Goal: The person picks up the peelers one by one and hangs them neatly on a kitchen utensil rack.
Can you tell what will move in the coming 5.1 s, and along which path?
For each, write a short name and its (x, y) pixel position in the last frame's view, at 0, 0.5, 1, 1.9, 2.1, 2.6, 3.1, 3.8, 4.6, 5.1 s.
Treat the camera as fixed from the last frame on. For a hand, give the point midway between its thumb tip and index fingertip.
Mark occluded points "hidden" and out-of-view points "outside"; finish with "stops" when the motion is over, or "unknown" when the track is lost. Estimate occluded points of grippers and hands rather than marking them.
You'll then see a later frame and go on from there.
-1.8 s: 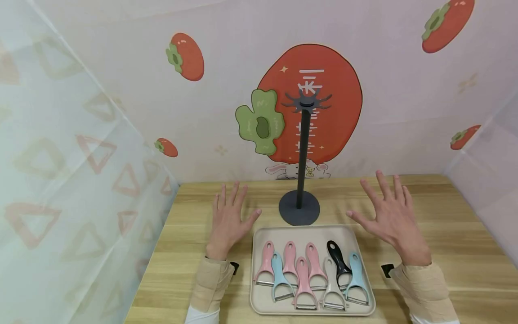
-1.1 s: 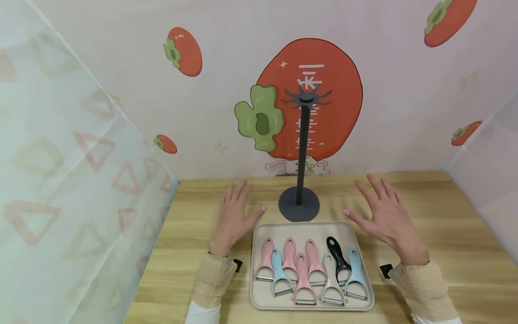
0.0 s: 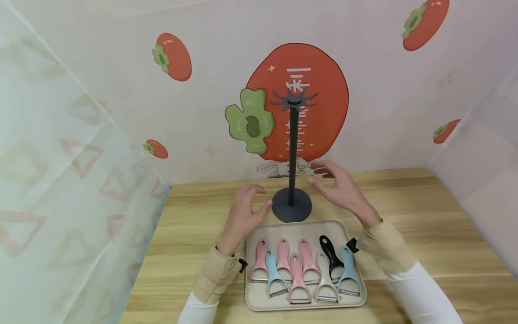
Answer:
pink peeler: (260, 261) (260, 261) (260, 261) (260, 261) (261, 258) (261, 256) (260, 252) (256, 244) (262, 225) (260, 195)
left hand: (264, 198) (264, 203) (259, 210) (255, 246) (255, 257) (256, 258) (255, 255) (252, 247) (260, 224) (257, 195)
right hand: (305, 174) (281, 161) (277, 163) (277, 166) stops

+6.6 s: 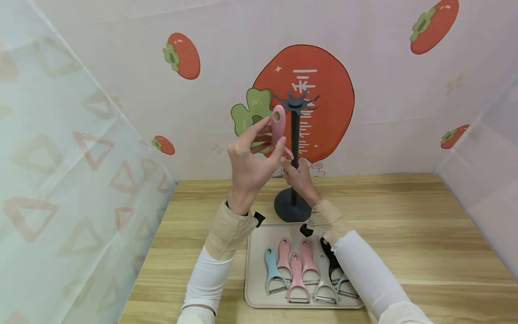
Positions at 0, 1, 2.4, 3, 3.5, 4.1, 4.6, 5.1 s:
left hand: (274, 128) (283, 127) (273, 162) (274, 227) (271, 258) (268, 265) (264, 265) (263, 266)

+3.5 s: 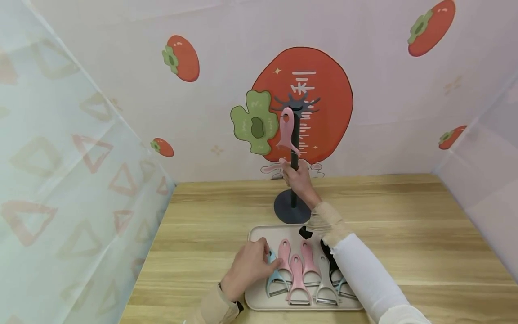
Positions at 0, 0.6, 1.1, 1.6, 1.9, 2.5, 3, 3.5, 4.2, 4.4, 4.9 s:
light blue peeler: (274, 272) (271, 272) (268, 272) (266, 270) (262, 266) (257, 243) (256, 223) (248, 190) (252, 155) (252, 149) (253, 137)
left hand: (271, 260) (268, 267) (264, 268) (263, 268) (259, 263) (256, 242) (254, 219) (246, 187) (249, 152) (249, 146) (249, 134)

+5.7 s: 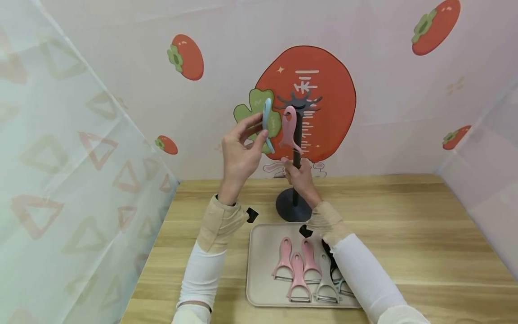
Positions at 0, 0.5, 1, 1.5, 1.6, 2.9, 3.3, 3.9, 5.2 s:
light blue peeler: (265, 125) (270, 124) (273, 125) (275, 125) (275, 126) (279, 129) stops
left hand: (262, 123) (266, 122) (270, 122) (272, 123) (272, 123) (271, 127) (264, 138) (269, 166) (282, 242)

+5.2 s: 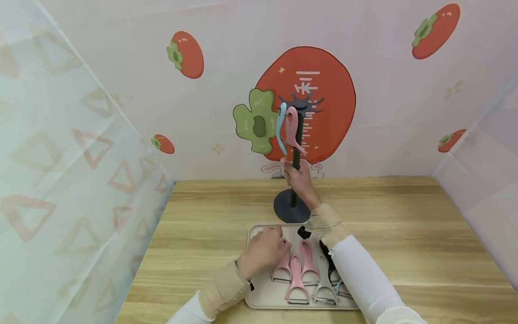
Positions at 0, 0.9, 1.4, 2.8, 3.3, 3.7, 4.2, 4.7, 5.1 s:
pink peeler: (283, 261) (285, 257) (283, 257) (274, 241) (269, 229) (266, 218) (264, 194) (265, 167) (263, 151)
left hand: (281, 243) (280, 258) (278, 261) (270, 241) (269, 227) (266, 213) (264, 190) (263, 165) (260, 147)

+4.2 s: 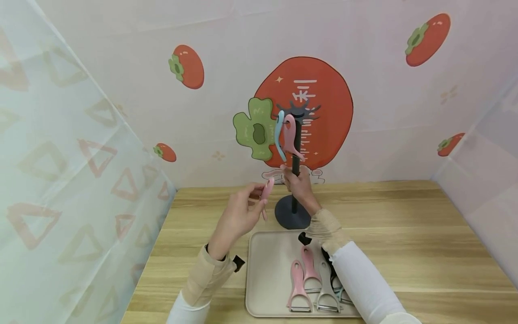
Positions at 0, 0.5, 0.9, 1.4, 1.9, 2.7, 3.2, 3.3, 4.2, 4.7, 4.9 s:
pink peeler: (264, 199) (264, 172) (261, 157) (263, 140) (265, 130) (269, 118) (273, 119) (273, 119) (276, 121) stops
left hand: (263, 195) (263, 171) (259, 153) (259, 138) (263, 128) (266, 117) (271, 118) (272, 118) (273, 122) stops

